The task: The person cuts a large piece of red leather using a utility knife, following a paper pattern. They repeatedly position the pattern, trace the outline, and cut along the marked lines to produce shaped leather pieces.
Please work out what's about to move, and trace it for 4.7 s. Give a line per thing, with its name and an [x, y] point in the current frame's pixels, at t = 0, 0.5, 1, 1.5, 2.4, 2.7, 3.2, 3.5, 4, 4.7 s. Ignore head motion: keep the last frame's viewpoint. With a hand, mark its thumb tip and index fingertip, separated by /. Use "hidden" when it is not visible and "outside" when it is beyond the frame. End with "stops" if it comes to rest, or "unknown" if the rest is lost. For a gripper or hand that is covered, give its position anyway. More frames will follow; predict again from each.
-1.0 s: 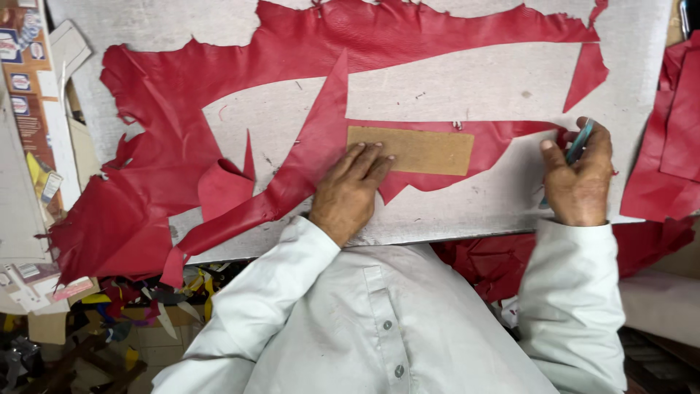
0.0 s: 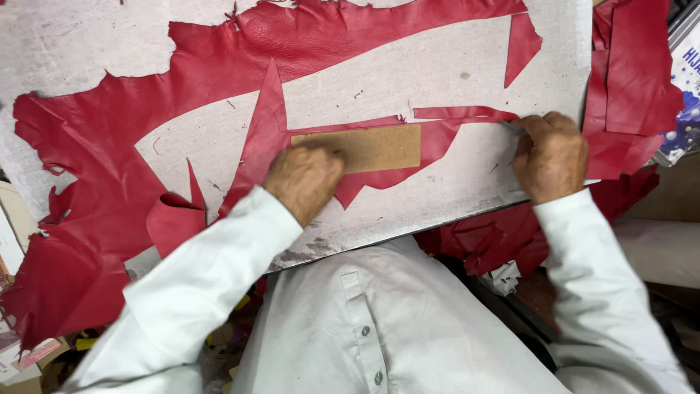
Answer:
teal utility knife: [514, 127] [422, 166] [300, 161] [322, 196] [485, 145] [426, 137] [532, 148] [636, 93] [556, 128] [579, 137]
brown cardboard pattern: [359, 150] [379, 148] [397, 146] [391, 154] [363, 186] [363, 215] stops
rectangular red leather piece: hidden hidden hidden hidden [353, 146] [361, 148] [406, 194] [418, 143] [444, 150] [430, 144]
red leather panel: hidden hidden hidden hidden hidden hidden hidden [641, 44] [564, 67] hidden
left hand: [329, 170]/[339, 159] [355, 146]/[388, 139] [339, 138]/[381, 140] [328, 139]/[384, 146] [338, 219]/[374, 183] [328, 196]/[295, 118] [432, 198]/[431, 182] [423, 157]/[434, 125] [451, 134]/[457, 119] [436, 124]/[427, 104]
right hand: [523, 137]/[517, 129] [423, 167]/[425, 147] [297, 163]/[299, 146] [332, 215]/[312, 197] [476, 158]/[472, 138] [408, 146]/[419, 131] [495, 155]/[503, 127] [629, 89]/[635, 77] [559, 121]/[554, 100] [573, 119]/[583, 115]

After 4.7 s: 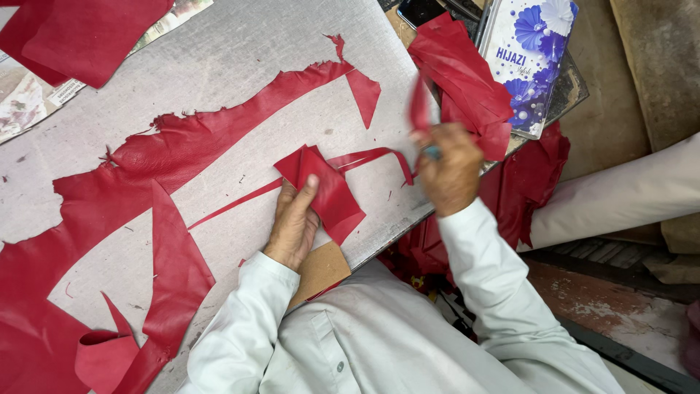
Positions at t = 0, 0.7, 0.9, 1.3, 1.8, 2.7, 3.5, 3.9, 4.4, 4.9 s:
teal utility knife: [431, 151] [459, 94] [356, 163] [494, 80] [429, 99] [464, 95] [418, 95] [487, 80] [415, 121] [388, 148]
rectangular red leather piece: [323, 197] [309, 188] [306, 188] [308, 186] [307, 188] [283, 175] [270, 169] [272, 170] [272, 170] [266, 172]
red leather panel: hidden [447, 72] [316, 174] hidden hidden hidden hidden hidden hidden hidden
red leather panel: hidden hidden [464, 77] [455, 73] [295, 168] hidden hidden hidden hidden hidden
long red leather panel: hidden hidden hidden hidden hidden hidden hidden [436, 77] [339, 120] [339, 120]
small red leather panel: hidden hidden hidden hidden hidden hidden hidden hidden [386, 143] [366, 170]
left hand: [316, 180]/[309, 164] [301, 176]/[285, 153] [301, 180]/[283, 154] [302, 177]/[284, 153] [310, 182]/[285, 153] [283, 170]/[261, 151] [269, 163]/[246, 136] [270, 162]/[245, 135] [270, 162]/[249, 138] [240, 155]/[244, 134]
right hand: [419, 139]/[426, 133] [440, 73]/[446, 66] [363, 150]/[358, 139] [481, 69]/[484, 65] [419, 105]/[437, 78] [448, 96]/[465, 91] [407, 97]/[426, 73] [473, 73]/[473, 71] [382, 148]/[402, 104] [358, 161]/[374, 154]

